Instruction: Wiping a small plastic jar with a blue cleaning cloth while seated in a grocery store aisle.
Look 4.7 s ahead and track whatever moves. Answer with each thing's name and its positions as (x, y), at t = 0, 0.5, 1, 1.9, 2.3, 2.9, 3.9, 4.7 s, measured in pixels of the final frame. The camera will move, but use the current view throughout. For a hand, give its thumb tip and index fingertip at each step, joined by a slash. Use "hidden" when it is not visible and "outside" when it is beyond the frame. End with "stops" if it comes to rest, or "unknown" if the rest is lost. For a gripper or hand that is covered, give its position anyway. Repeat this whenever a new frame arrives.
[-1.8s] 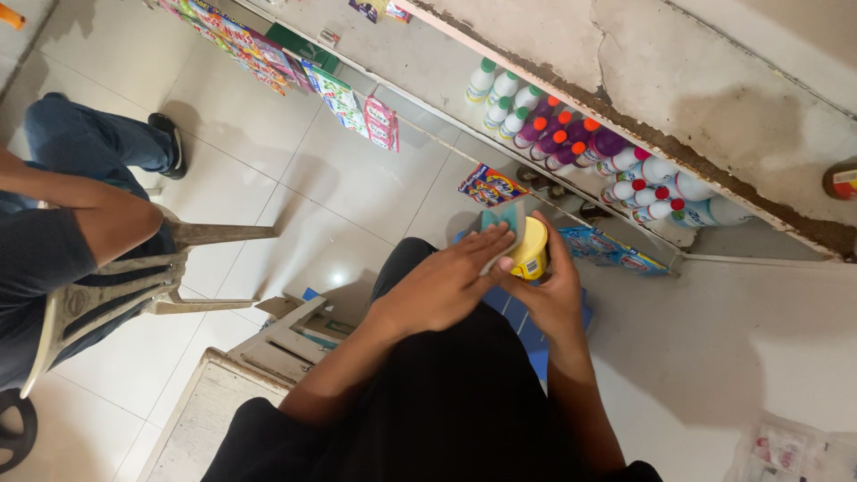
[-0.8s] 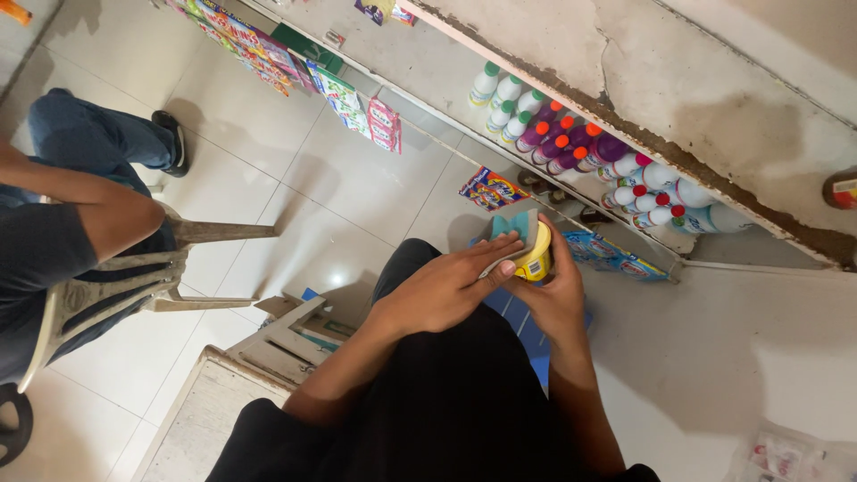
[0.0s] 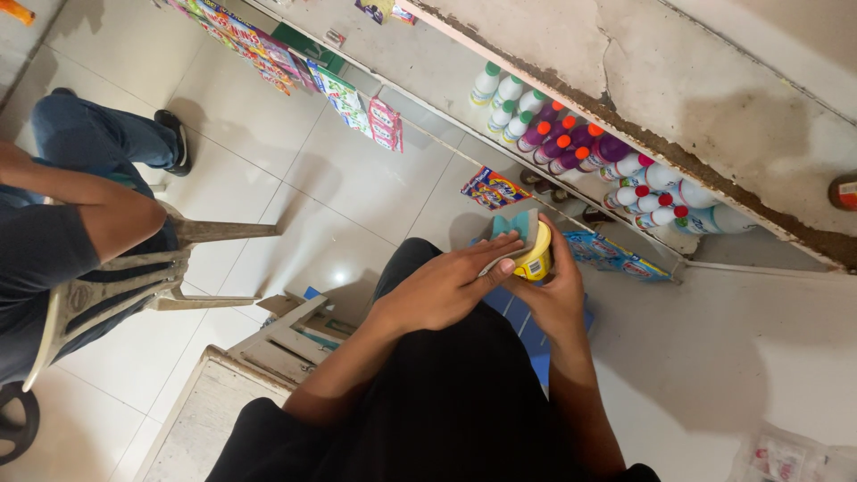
small yellow plastic jar: (536, 253) (537, 251) (537, 244) (534, 247) (521, 249) (528, 242) (515, 245) (521, 253)
blue-grey cleaning cloth: (514, 229) (514, 225) (494, 233) (490, 235) (497, 226) (498, 224) (473, 229) (486, 226)
left hand: (507, 264)/(522, 246) (497, 256)/(514, 238) (486, 240)/(506, 227) (485, 245)/(502, 232) (492, 256)/(506, 229) (486, 238)/(504, 223) (482, 219)/(501, 230) (495, 228)/(511, 219)
right hand: (493, 276)/(540, 217) (496, 278)/(546, 217) (506, 277)/(560, 214) (502, 280)/(554, 215) (484, 280)/(533, 217) (491, 269)/(546, 211) (480, 283)/(531, 223) (481, 291)/(544, 228)

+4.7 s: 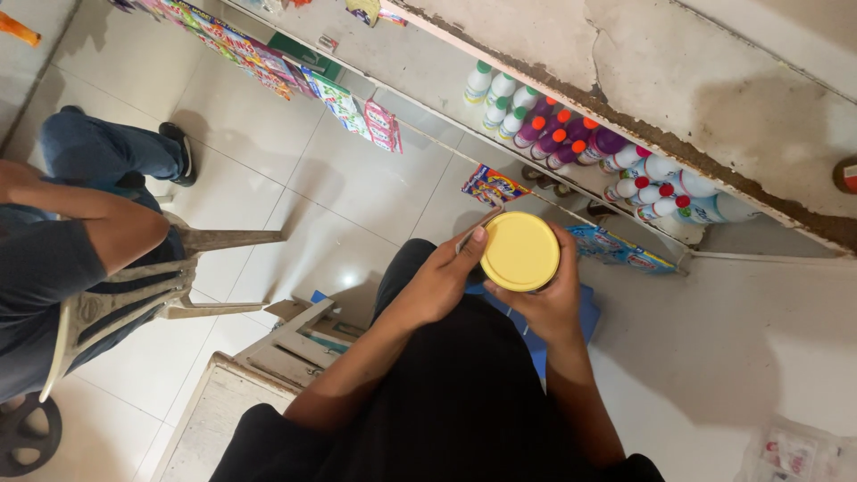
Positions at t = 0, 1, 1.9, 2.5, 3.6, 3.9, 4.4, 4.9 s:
small yellow plastic jar: (520, 252) (503, 235) (518, 253) (534, 259) (530, 251) (530, 252) (528, 250) (523, 249)
blue-grey cleaning cloth: (479, 226) (466, 209) (488, 224) (495, 235) (492, 233) (494, 233) (489, 232) (482, 229)
left hand: (488, 228)/(506, 218) (473, 218)/(483, 189) (493, 233)/(503, 188) (498, 249)/(515, 213) (497, 246)/(511, 210) (498, 246)/(512, 210) (493, 243)/(508, 208) (487, 241)/(502, 208)
right hand: (480, 291)/(541, 226) (480, 283)/(529, 210) (492, 290)/(541, 216) (483, 293)/(548, 231) (491, 288)/(541, 227) stops

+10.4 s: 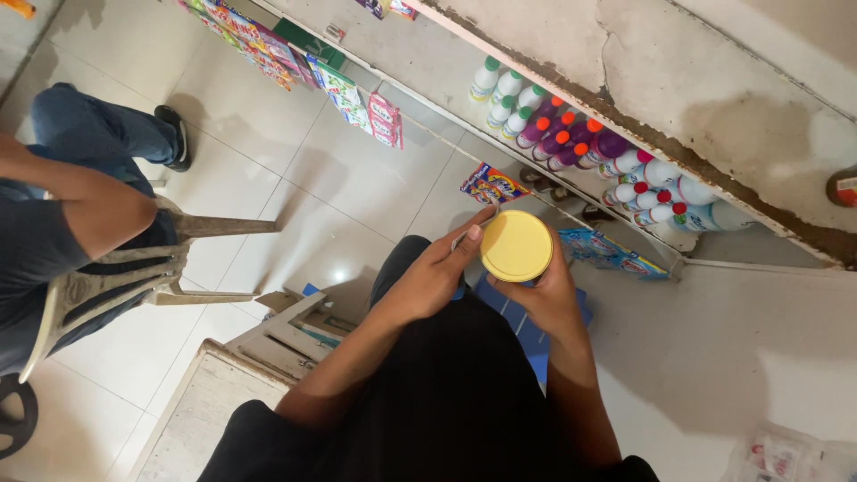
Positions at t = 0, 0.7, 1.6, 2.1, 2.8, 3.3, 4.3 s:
small yellow plastic jar: (516, 246) (522, 245) (523, 247) (531, 238) (501, 231) (507, 239) (508, 239)
blue-grey cleaning cloth: (475, 226) (484, 224) (486, 225) (489, 225) (463, 210) (469, 214) (472, 215)
left hand: (479, 228)/(493, 210) (488, 228)/(503, 209) (494, 229)/(506, 209) (497, 231)/(510, 206) (467, 219)/(477, 181) (474, 226)/(483, 187) (478, 224)/(489, 178)

